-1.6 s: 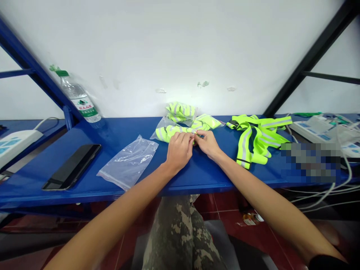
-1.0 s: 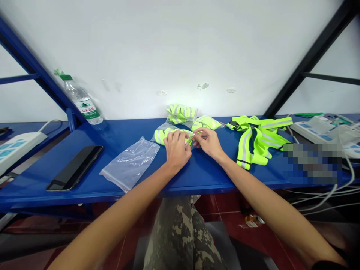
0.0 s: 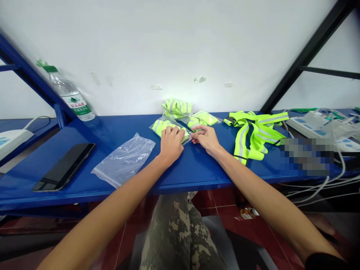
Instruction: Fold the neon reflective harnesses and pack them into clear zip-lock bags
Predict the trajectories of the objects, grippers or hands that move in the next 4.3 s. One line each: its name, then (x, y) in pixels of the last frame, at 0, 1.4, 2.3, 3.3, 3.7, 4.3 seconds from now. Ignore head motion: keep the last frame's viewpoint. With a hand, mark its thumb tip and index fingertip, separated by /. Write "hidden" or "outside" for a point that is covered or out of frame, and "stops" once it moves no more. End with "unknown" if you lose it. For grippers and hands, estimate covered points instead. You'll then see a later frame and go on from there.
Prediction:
left hand: (178, 141)/(183, 139) (185, 151)/(184, 152) (186, 156)/(185, 155) (190, 129)/(194, 120) (190, 125)/(193, 115) (191, 127)/(195, 114)

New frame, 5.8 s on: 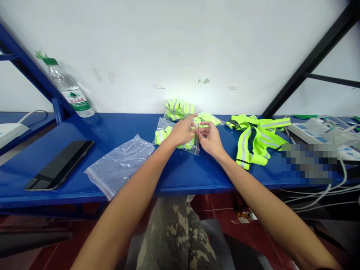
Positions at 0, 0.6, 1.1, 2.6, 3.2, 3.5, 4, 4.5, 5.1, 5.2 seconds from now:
left hand: (194, 130)/(198, 116) (194, 131)/(197, 116) (193, 132)/(195, 115) (192, 129)/(192, 114) (192, 126)/(198, 113) (194, 122)/(199, 109) (193, 121)/(198, 108) (194, 121)/(196, 107) (193, 129)/(198, 114) (193, 129)/(198, 114)
right hand: (194, 133)/(200, 125) (194, 134)/(202, 127) (194, 136)/(200, 127) (190, 141)/(197, 132) (193, 138)/(193, 133) (193, 134)/(193, 133) (192, 133)/(195, 134) (192, 132)/(196, 128) stops

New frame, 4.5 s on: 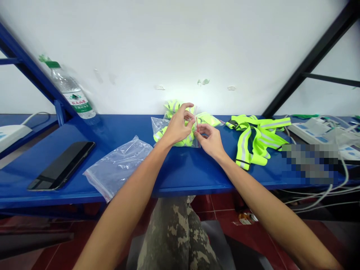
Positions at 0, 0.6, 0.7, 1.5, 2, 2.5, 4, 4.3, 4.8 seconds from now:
left hand: (193, 121)/(195, 107) (192, 129)/(197, 114) (192, 129)/(198, 114) (195, 130)/(197, 113) (195, 131)/(195, 110) (193, 130)/(194, 110) (194, 131)/(195, 107) (193, 131)/(195, 109) (194, 132)/(196, 110)
right hand: (192, 132)/(195, 128) (192, 131)/(196, 127) (192, 131)/(196, 127) (194, 131)/(197, 127) (195, 137)/(196, 131) (195, 139)/(195, 130) (195, 135)/(197, 127) stops

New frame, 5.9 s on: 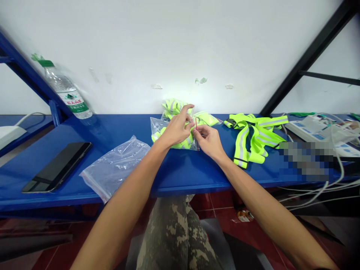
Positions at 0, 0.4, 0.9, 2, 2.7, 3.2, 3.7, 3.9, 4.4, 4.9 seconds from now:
zip-lock bag with folded neon harness: (175, 135) (176, 136) (176, 137) (177, 137) (175, 137) (175, 137) (175, 134) (174, 134) (171, 132) (186, 129)
left hand: (192, 125)/(196, 108) (191, 130)/(197, 111) (192, 129)/(197, 113) (194, 124)/(196, 112) (191, 129)/(194, 114) (190, 128)/(193, 113) (191, 125)/(192, 109) (190, 125)/(191, 107) (187, 119)/(186, 104) (188, 114)/(183, 113)
right hand: (192, 130)/(192, 133) (193, 131)/(192, 134) (193, 131)/(192, 134) (193, 133)/(193, 134) (191, 135)/(192, 136) (192, 138)/(192, 139) (193, 138)/(195, 141) (194, 139)/(197, 143) (192, 139)/(194, 142) (195, 130)/(202, 138)

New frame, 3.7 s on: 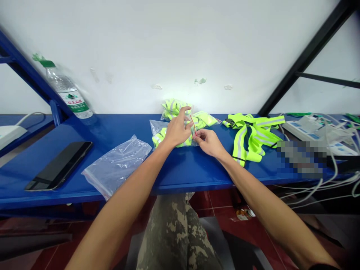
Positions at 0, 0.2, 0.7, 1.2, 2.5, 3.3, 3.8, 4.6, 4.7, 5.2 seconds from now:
zip-lock bag with folded neon harness: (174, 133) (174, 133) (171, 131) (186, 128) (190, 118) (202, 112) (202, 111) (206, 106) (206, 107) (210, 114)
empty clear zip-lock bag: (116, 166) (116, 166) (116, 166) (116, 166) (116, 166) (119, 165) (161, 132) (184, 135) (185, 134) (186, 138)
left hand: (190, 125)/(192, 109) (190, 124)/(190, 107) (187, 118)/(186, 104) (188, 114)/(183, 113) (180, 111)/(176, 110) (172, 134)/(165, 128) (193, 134)/(191, 135) (204, 137)/(196, 147) (204, 134)/(197, 145) (199, 135)/(197, 135)
right hand: (193, 138)/(194, 140) (194, 138)/(196, 143) (192, 138)/(193, 141) (194, 130)/(201, 137) (199, 109)/(204, 118) (192, 122)/(202, 114) (197, 125)/(199, 113) (197, 122)/(200, 114) (199, 124)/(200, 114) (204, 126)/(203, 110)

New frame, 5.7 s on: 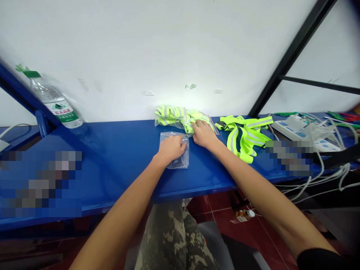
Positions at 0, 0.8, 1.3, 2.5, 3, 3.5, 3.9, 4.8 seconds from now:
empty clear zip-lock bag: (174, 150) (175, 150) (176, 150) (183, 154) stops
loose neon reflective harness: (245, 135) (245, 135) (243, 135) (209, 132) (208, 133) (203, 134) (182, 133) (192, 123)
left hand: (185, 143)/(182, 146) (189, 142)/(187, 145) (189, 143)/(188, 146) (149, 119)/(145, 113) (183, 129)/(179, 119) (172, 126)/(170, 114) (134, 110)/(128, 110) (189, 134)/(178, 110)
right hand: (196, 134)/(192, 125) (214, 124)/(221, 123) (216, 129)/(224, 129) (184, 141)/(187, 119) (203, 131)/(201, 121) (185, 137)/(189, 123) (210, 153)/(203, 138) (191, 95)/(195, 101)

